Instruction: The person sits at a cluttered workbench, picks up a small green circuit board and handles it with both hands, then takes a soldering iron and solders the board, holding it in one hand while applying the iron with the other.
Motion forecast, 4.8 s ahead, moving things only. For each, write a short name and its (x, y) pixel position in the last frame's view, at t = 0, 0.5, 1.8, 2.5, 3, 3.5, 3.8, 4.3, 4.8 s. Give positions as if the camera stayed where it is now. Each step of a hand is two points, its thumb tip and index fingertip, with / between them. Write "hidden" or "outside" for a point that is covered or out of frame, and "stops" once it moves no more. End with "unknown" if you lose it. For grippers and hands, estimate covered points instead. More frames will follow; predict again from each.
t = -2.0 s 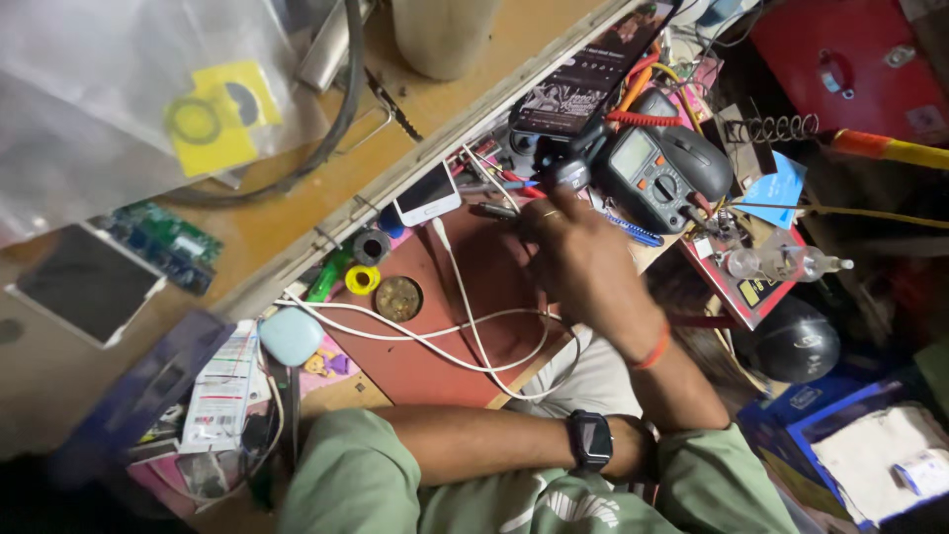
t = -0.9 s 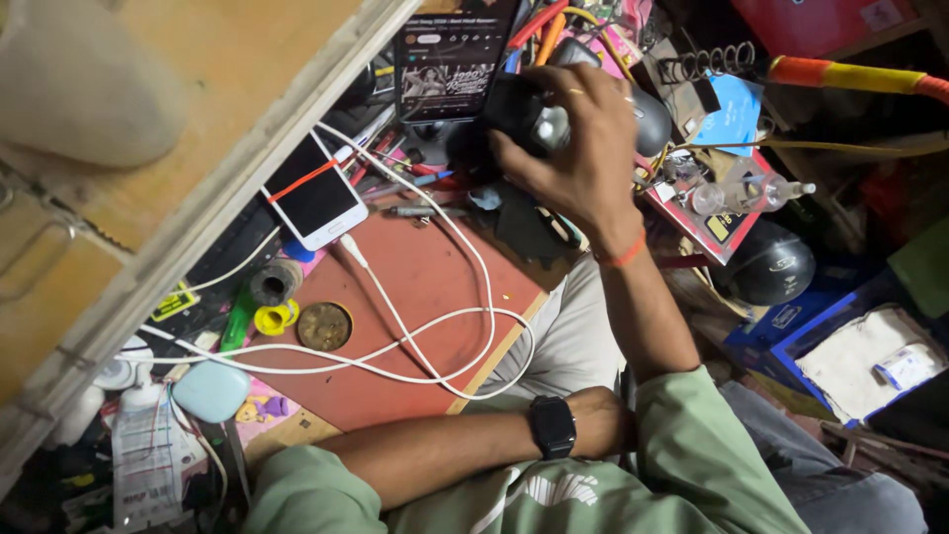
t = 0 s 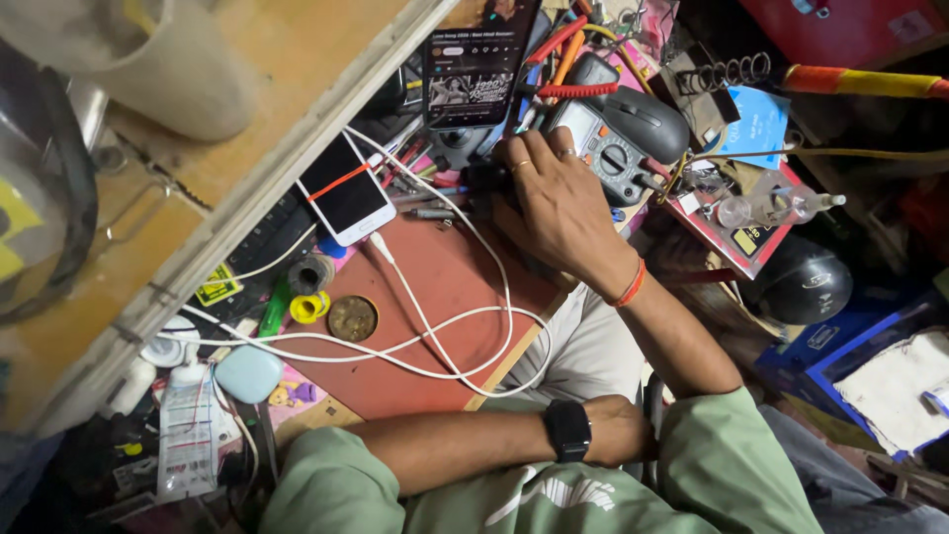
black earbud case: (497, 172) (587, 196) hidden (696, 339) (709, 360) (710, 384) (729, 413) (720, 391) (650, 332)
left hand: (632, 453)/(649, 454) (656, 440)/(655, 434) (654, 315)/(659, 312) (709, 360)/(688, 378) (703, 379)/(693, 365) (707, 408)/(701, 379) (706, 440)/(701, 407) (698, 404)/(695, 385) (635, 286)/(654, 293)
right hand: (501, 204)/(510, 149) (608, 202)/(588, 185) (324, 99)/(286, 63) (688, 357)/(709, 303) (735, 381)/(739, 343) (735, 390)/(749, 371) (775, 392)/(764, 368) (743, 414)/(763, 388) (660, 350)/(690, 317)

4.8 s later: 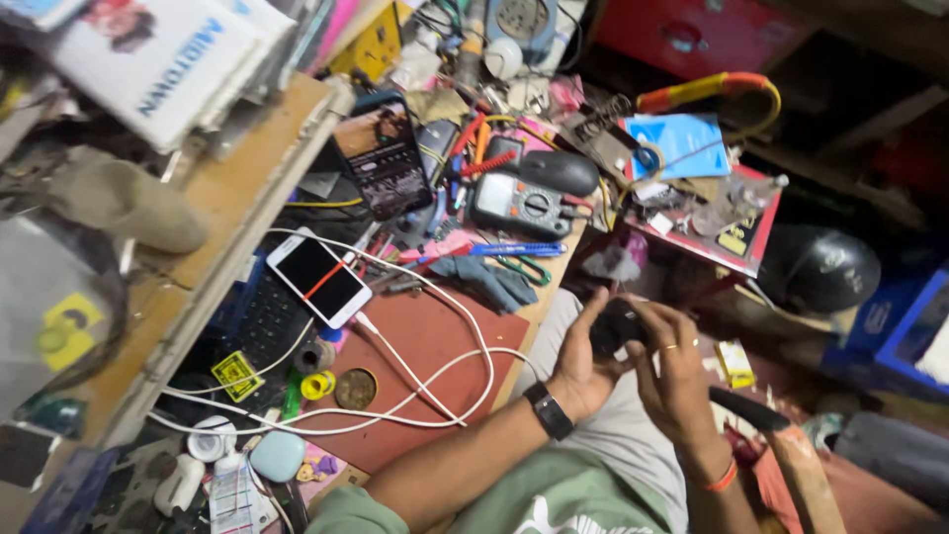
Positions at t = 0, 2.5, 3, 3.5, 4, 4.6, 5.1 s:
left hand: (599, 293)/(621, 297) (623, 314)/(604, 291) (626, 313)/(607, 291) (648, 330)/(623, 302) (680, 418)/(674, 394) (673, 399)/(670, 363) (673, 398)/(669, 367)

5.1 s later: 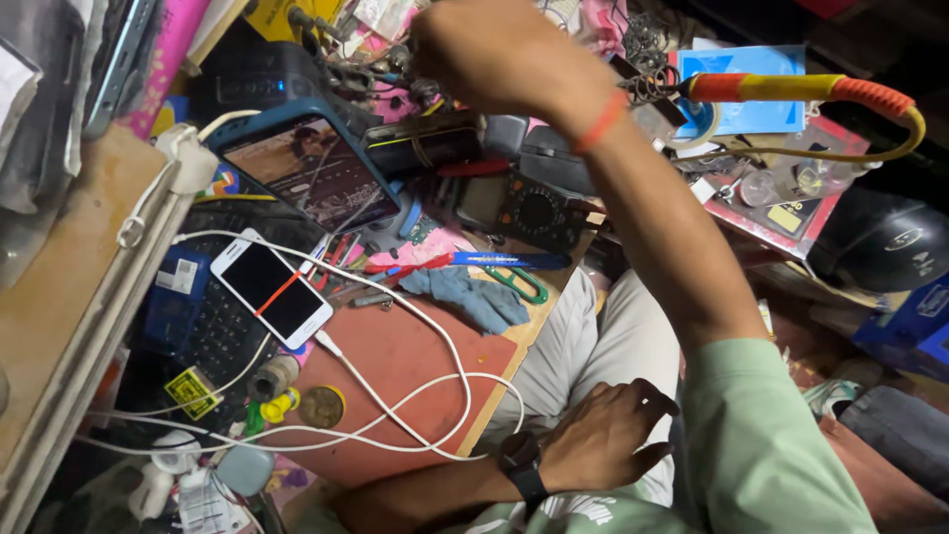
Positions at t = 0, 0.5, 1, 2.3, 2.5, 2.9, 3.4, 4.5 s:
blue-grey cloth: (467, 297) (467, 297) (467, 297) (467, 297) (467, 297) (522, 226) (461, 198) (461, 198)
left hand: (665, 452)/(667, 413) (668, 456)/(670, 417) (668, 461)/(673, 421) (662, 459)/(669, 419) (658, 455)/(668, 426) (661, 451)/(657, 437) (637, 451)/(655, 434) (651, 455)/(674, 436)
right hand: (446, 67)/(461, 66) (375, 52)/(405, 52) (394, 48)/(421, 58) unknown

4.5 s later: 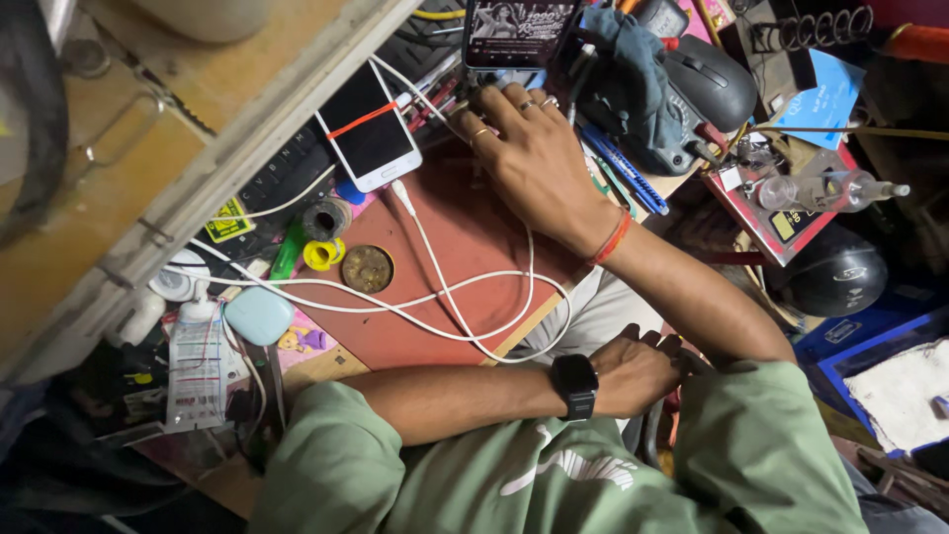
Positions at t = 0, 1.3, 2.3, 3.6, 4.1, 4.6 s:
white pen: hidden hidden hidden hidden (477, 100) (510, 116)
ballpoint pen with blue cap: hidden hidden hidden hidden (456, 233) (466, 211)
left hand: (653, 390)/(679, 377) (650, 406)/(664, 379) (641, 383)/(658, 373) stops
right hand: (484, 156)/(463, 109) outside (449, 140)/(433, 86) (457, 172)/(432, 124) (539, 195)/(501, 170) (582, 215)/(560, 179)

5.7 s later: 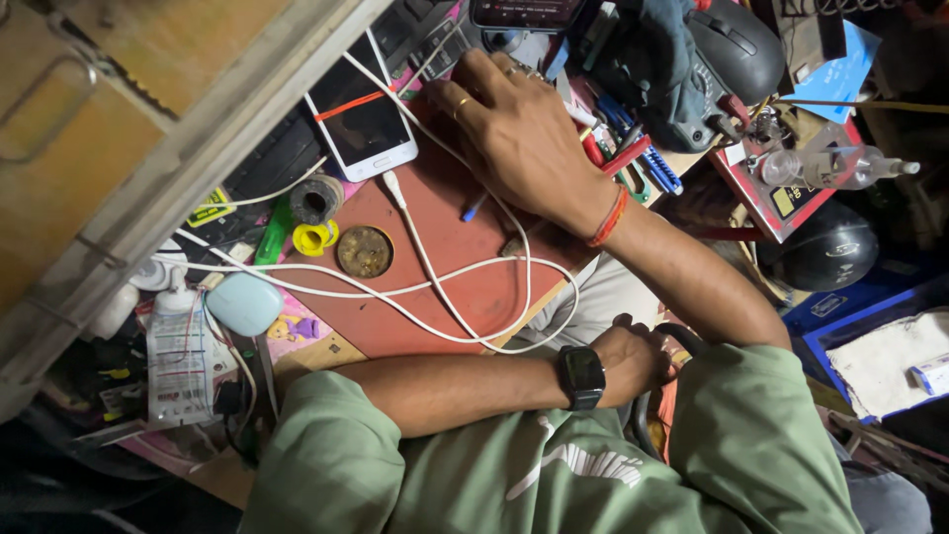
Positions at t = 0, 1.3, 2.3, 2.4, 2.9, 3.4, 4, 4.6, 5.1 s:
small green circuit board: hidden hidden hidden hidden hidden hidden hidden (489, 166) (491, 208)
right hand: (460, 126)/(445, 85) (444, 90)/(428, 34) (455, 134)/(424, 87) (460, 130)/(437, 82) (444, 101)/(456, 38) (387, 95)/(408, 14) (460, 105)/(432, 73) (507, 169)/(498, 171) (520, 220)/(521, 201)

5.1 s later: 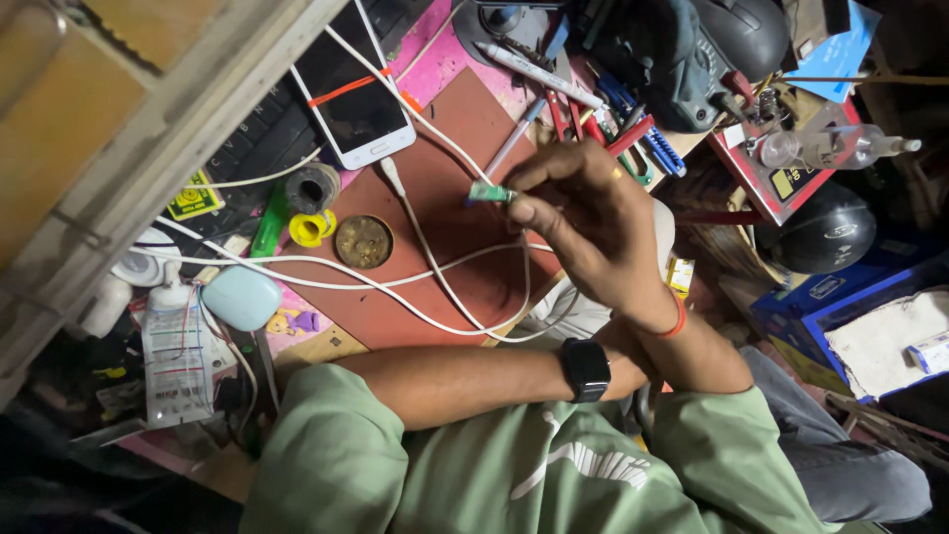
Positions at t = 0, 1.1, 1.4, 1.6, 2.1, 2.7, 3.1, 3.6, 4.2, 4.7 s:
small green circuit board: (491, 193) (505, 259) (502, 269) (497, 268) (491, 267) (488, 253) (477, 218) (477, 218) (543, 316) (523, 346)
left hand: (651, 370)/(671, 355) (633, 385)/(650, 368) (623, 392)/(640, 375) (620, 394)/(636, 377) (616, 395)/(631, 378) (612, 397)/(625, 380) (621, 397)/(633, 380) (634, 374)/(644, 356) (542, 355)/(521, 321) (517, 360)/(510, 347)
right hand: (522, 203)/(523, 183) (547, 244)/(534, 228) (555, 249)/(541, 239) (553, 250)/(540, 240) (550, 248)/(534, 238) (552, 243)/(532, 230) (559, 226)/(538, 218) (500, 234)/(494, 204) (585, 319)/(587, 313) (557, 346)/(550, 340)

